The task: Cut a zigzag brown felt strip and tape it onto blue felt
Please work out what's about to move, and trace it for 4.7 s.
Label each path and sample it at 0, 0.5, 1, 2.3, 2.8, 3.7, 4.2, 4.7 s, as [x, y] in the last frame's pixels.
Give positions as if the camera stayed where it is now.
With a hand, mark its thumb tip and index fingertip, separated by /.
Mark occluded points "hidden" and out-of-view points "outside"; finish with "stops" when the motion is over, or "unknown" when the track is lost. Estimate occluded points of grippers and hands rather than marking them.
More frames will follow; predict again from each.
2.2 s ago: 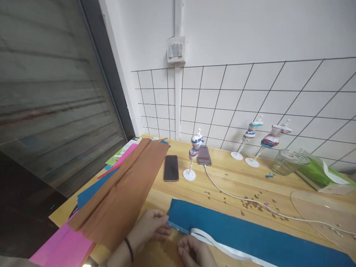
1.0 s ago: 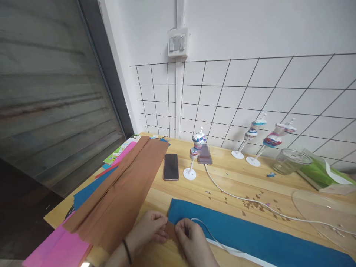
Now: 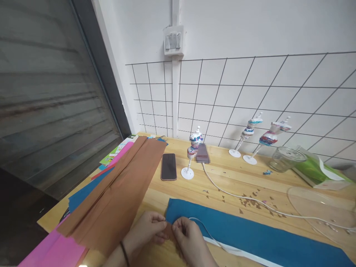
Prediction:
brown zigzag felt strip: [170, 233] [169, 232] [170, 231] [170, 232] [171, 232] [174, 237] [174, 242] [184, 244]
white tape backing strip: [210, 234] [210, 234] [210, 234] [210, 234] [210, 234] [210, 234] [210, 234] [195, 221]
left hand: [172, 223]/[167, 225] [172, 225]/[166, 225] [172, 222]/[166, 225] [173, 223]/[165, 226] [172, 223]/[166, 227] [176, 227]/[170, 212] [175, 226]/[170, 212] [174, 225]/[170, 215]
right hand: [175, 225]/[174, 234] [175, 225]/[175, 233] [175, 225]/[175, 232] [173, 225]/[176, 231] [174, 226]/[176, 229] [174, 228]/[177, 224] [175, 227]/[177, 226] [200, 254]/[194, 247]

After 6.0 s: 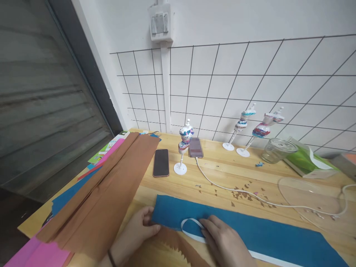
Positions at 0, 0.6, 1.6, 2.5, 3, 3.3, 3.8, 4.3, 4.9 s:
brown zigzag felt strip: [178, 243] [179, 246] [167, 241] [167, 238] stops
white tape backing strip: [192, 220] [220, 227] [240, 227] stops
long blue felt piece: [240, 232] [235, 232] [233, 233] stops
left hand: [164, 226]/[163, 216] [163, 227]/[162, 217] [162, 228]/[161, 223] [163, 226]/[161, 223] [162, 226]/[159, 224] [162, 226]/[159, 223] [162, 225]/[158, 224] [162, 224]/[159, 224] [154, 221]/[155, 215]
right hand: [205, 227]/[199, 228] [246, 230]/[234, 227] [183, 250]/[179, 256] [183, 237]/[182, 253] [183, 233]/[184, 252] [183, 232]/[184, 252] [185, 230]/[184, 247] [185, 230]/[184, 246] [183, 230]/[183, 243]

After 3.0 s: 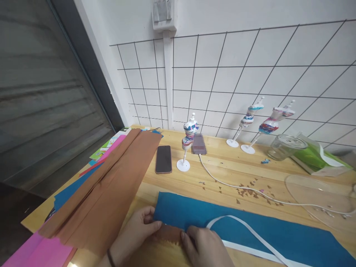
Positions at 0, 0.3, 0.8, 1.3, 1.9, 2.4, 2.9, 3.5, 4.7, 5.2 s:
brown zigzag felt strip: [171, 234] [171, 235] [172, 234] [172, 235] [171, 233] [178, 237] [173, 233] [175, 236] [164, 229] [163, 229]
left hand: [166, 223]/[163, 221] [166, 223]/[163, 221] [165, 222]/[161, 221] [166, 221]/[162, 221] [157, 218]/[158, 212] [183, 263]/[177, 227] [184, 264]/[181, 227] [177, 256]/[171, 224] [183, 257]/[183, 234] [182, 252]/[184, 231]
right hand: [187, 231]/[188, 249] [187, 230]/[189, 249] [189, 228]/[188, 244] [189, 227]/[189, 244] [187, 227]/[187, 240] [188, 227]/[188, 242] [188, 226]/[188, 241] [188, 227]/[187, 242] [189, 227]/[188, 241] [185, 222]/[197, 244]

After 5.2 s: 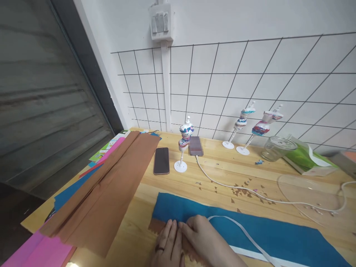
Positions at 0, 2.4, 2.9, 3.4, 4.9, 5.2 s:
brown zigzag felt strip: [160, 228] [192, 241] hidden hidden [194, 242] [195, 242]
white tape backing strip: [242, 228] hidden [260, 226] stops
left hand: [179, 250]/[181, 230] [180, 250]/[183, 230] [181, 251]/[180, 229] [181, 251]/[178, 228] [182, 232]/[189, 236] [181, 236]/[190, 234]

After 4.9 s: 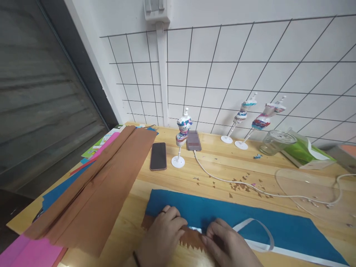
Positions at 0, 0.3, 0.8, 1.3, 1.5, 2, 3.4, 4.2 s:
left hand: [178, 229]/[186, 232] [178, 233]/[187, 230] [178, 228]/[181, 235] [177, 224]/[180, 230] [176, 224]/[180, 230] [176, 223]/[180, 228] [172, 253]/[179, 231] [178, 256]/[182, 224]
right hand: [205, 234]/[209, 246] [201, 246]/[210, 256] [202, 242]/[211, 253] [209, 228]/[211, 242] [209, 228]/[211, 243] [209, 228]/[211, 242] [208, 221]/[200, 217] [208, 248]/[201, 231]

